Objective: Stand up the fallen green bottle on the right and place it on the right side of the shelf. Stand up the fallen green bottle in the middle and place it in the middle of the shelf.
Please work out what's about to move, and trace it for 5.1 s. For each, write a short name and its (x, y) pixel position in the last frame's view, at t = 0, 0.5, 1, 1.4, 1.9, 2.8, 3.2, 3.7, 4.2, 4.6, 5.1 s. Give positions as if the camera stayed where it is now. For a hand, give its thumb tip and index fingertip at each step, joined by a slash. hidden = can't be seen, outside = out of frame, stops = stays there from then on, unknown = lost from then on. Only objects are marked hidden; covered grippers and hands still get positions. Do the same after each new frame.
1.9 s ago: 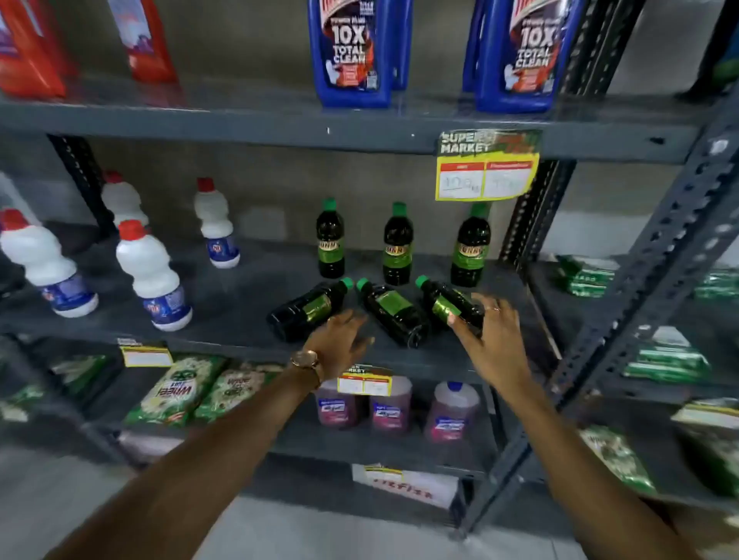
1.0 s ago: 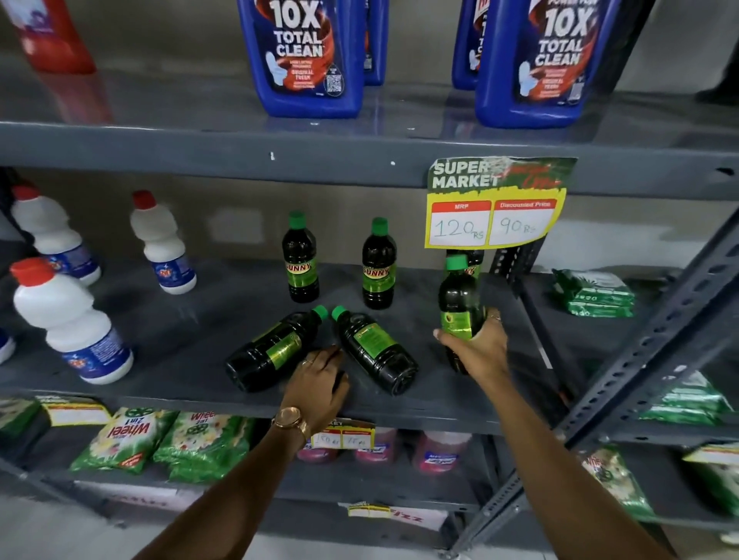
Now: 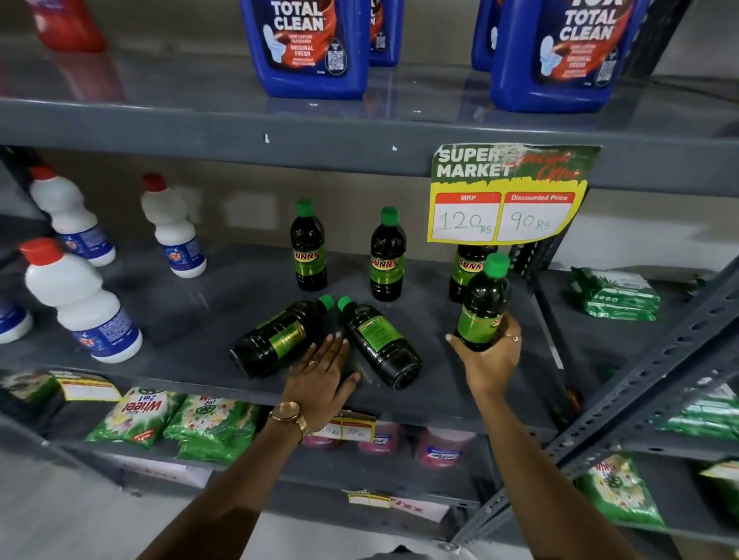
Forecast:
dark bottle with green cap and label: (483, 306) (485, 303) (498, 344) (499, 366) stops
dark bottle with green cap and label: (380, 342) (380, 342) (380, 342) (380, 342) (380, 342) (375, 338) (401, 308) (398, 304) (389, 305) (394, 305) (389, 333)
left hand: (355, 371)/(342, 336) (355, 373)/(341, 336) (356, 373)/(342, 337) (356, 374)/(342, 339) (355, 374)/(341, 338) (227, 343)/(231, 322) (230, 342)/(236, 314) stops
right hand: (447, 337)/(495, 316) (439, 329)/(493, 317) (461, 378)/(503, 357) (461, 402)/(510, 375) (460, 404)/(513, 381) (359, 357)/(385, 350) (358, 321)/(413, 311) (361, 330)/(409, 318) (350, 336)/(403, 314) (365, 344)/(401, 315) (352, 364)/(404, 339)

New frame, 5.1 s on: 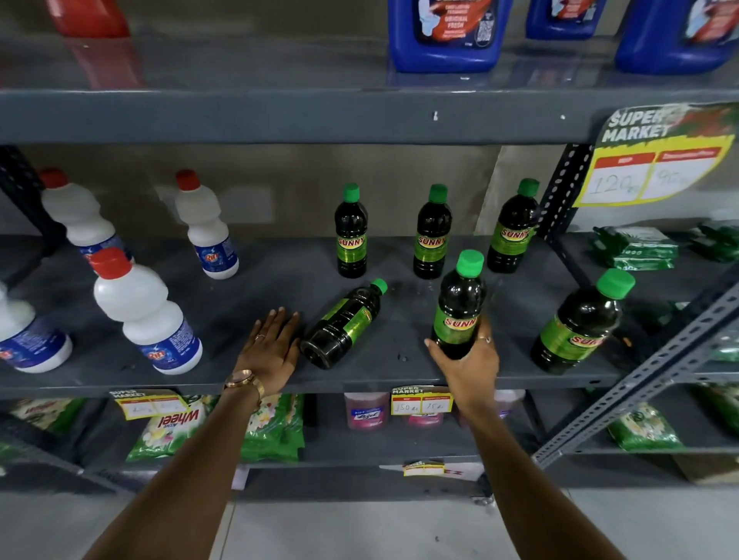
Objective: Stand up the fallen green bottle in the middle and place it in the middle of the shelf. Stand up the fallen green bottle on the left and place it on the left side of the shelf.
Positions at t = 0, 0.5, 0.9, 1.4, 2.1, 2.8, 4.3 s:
dark bottle with green cap and label: (460, 307) (467, 326) stops
dark bottle with green cap and label: (343, 324) (343, 324) (343, 324) (343, 324) (369, 280) (361, 278) (353, 325)
left hand: (295, 338)/(293, 309) (295, 336)/(294, 309) (296, 338)/(295, 309) (289, 338)/(288, 319) (290, 335)/(289, 307) (290, 334)/(288, 306) (367, 373)/(323, 329)
right hand: (427, 341)/(471, 311) (433, 360)/(470, 335) (435, 360)/(470, 338) (339, 312)/(370, 329) (336, 292)/(384, 270) (326, 313)/(368, 295) (431, 378)/(498, 345)

